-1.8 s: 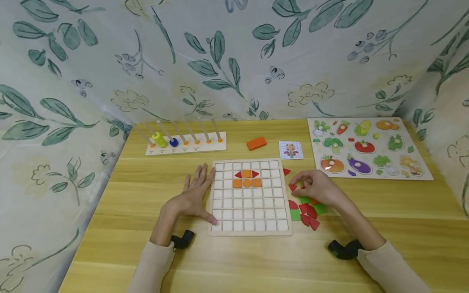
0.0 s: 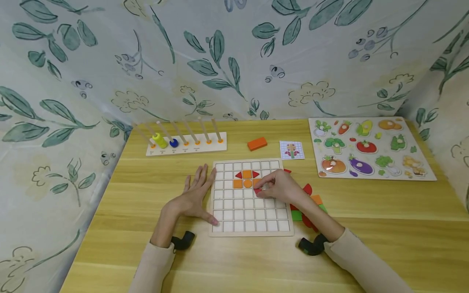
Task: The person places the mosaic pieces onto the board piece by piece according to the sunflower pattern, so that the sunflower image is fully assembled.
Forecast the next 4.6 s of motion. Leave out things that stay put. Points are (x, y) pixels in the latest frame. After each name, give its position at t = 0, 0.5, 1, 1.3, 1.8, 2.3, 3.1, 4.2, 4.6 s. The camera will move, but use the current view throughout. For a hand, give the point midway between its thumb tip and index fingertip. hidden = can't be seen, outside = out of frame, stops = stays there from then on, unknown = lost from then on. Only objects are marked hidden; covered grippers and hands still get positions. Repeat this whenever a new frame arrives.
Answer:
orange square mosaic piece: (317, 199) (317, 199) (317, 199) (317, 199) (318, 199) (313, 193) (314, 192) (258, 192) (250, 192)
right hand: (259, 194) (259, 194) (270, 185) (291, 180) (318, 191) (319, 190) (320, 192) (263, 194) (255, 195)

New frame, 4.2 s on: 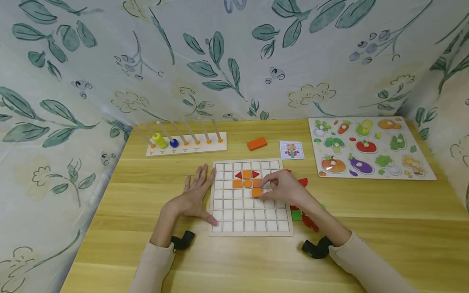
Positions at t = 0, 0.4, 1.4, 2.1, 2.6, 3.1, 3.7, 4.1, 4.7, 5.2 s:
orange square mosaic piece: (257, 192) (249, 192) stops
red triangle mosaic piece: (289, 171) (289, 171) (289, 171) (289, 171) (288, 172) (289, 171) (290, 175) (289, 176) (291, 177) (275, 177)
right hand: (263, 194) (255, 195) (252, 195) (289, 177) (294, 173) (292, 171) (295, 176) (294, 178) (296, 179) (279, 179)

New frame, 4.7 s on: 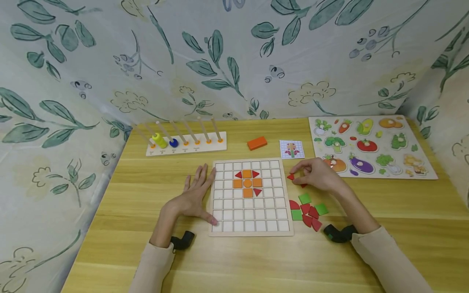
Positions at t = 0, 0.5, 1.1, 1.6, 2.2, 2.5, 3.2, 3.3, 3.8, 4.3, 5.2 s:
red triangle mosaic piece: (291, 177) (275, 177) (239, 193) stops
green square mosaic piece: (304, 199) (304, 199) (304, 199) (304, 199) (304, 199) (304, 199) (304, 199) (304, 199) (302, 196) (301, 197) (296, 192)
right hand: (296, 178) (279, 179) (243, 195) (242, 195) (247, 190) (269, 188) (305, 195) (306, 197) (309, 197) (308, 198) (301, 195)

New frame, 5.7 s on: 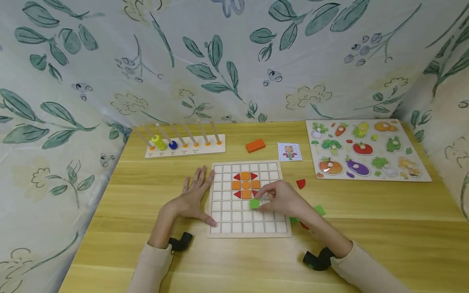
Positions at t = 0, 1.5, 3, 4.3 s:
right hand: (260, 206) (252, 208) (307, 182) (297, 192)

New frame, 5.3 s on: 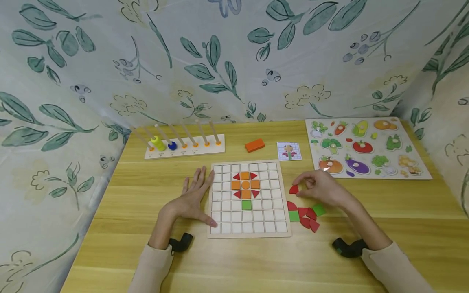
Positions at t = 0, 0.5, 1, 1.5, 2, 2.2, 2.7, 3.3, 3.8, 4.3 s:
red quarter-circle mosaic piece: (294, 190) (262, 201) (259, 205) stops
red quarter-circle mosaic piece: (302, 212) (302, 212) (302, 212) (302, 212) (302, 212) (302, 212) (302, 212) (302, 206) (299, 199) (298, 198)
right hand: (298, 192) (268, 204) (262, 207) (261, 208) (272, 203) (291, 199) (306, 204) (306, 204) (302, 201) (300, 199)

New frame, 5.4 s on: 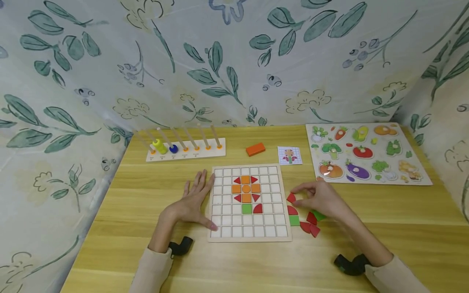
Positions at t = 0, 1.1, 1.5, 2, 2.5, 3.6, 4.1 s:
red quarter-circle mosaic piece: (292, 198) (294, 198) (295, 192) (268, 207) stops
right hand: (297, 199) (296, 199) (296, 195) (271, 208) (270, 209) (287, 198) (299, 202)

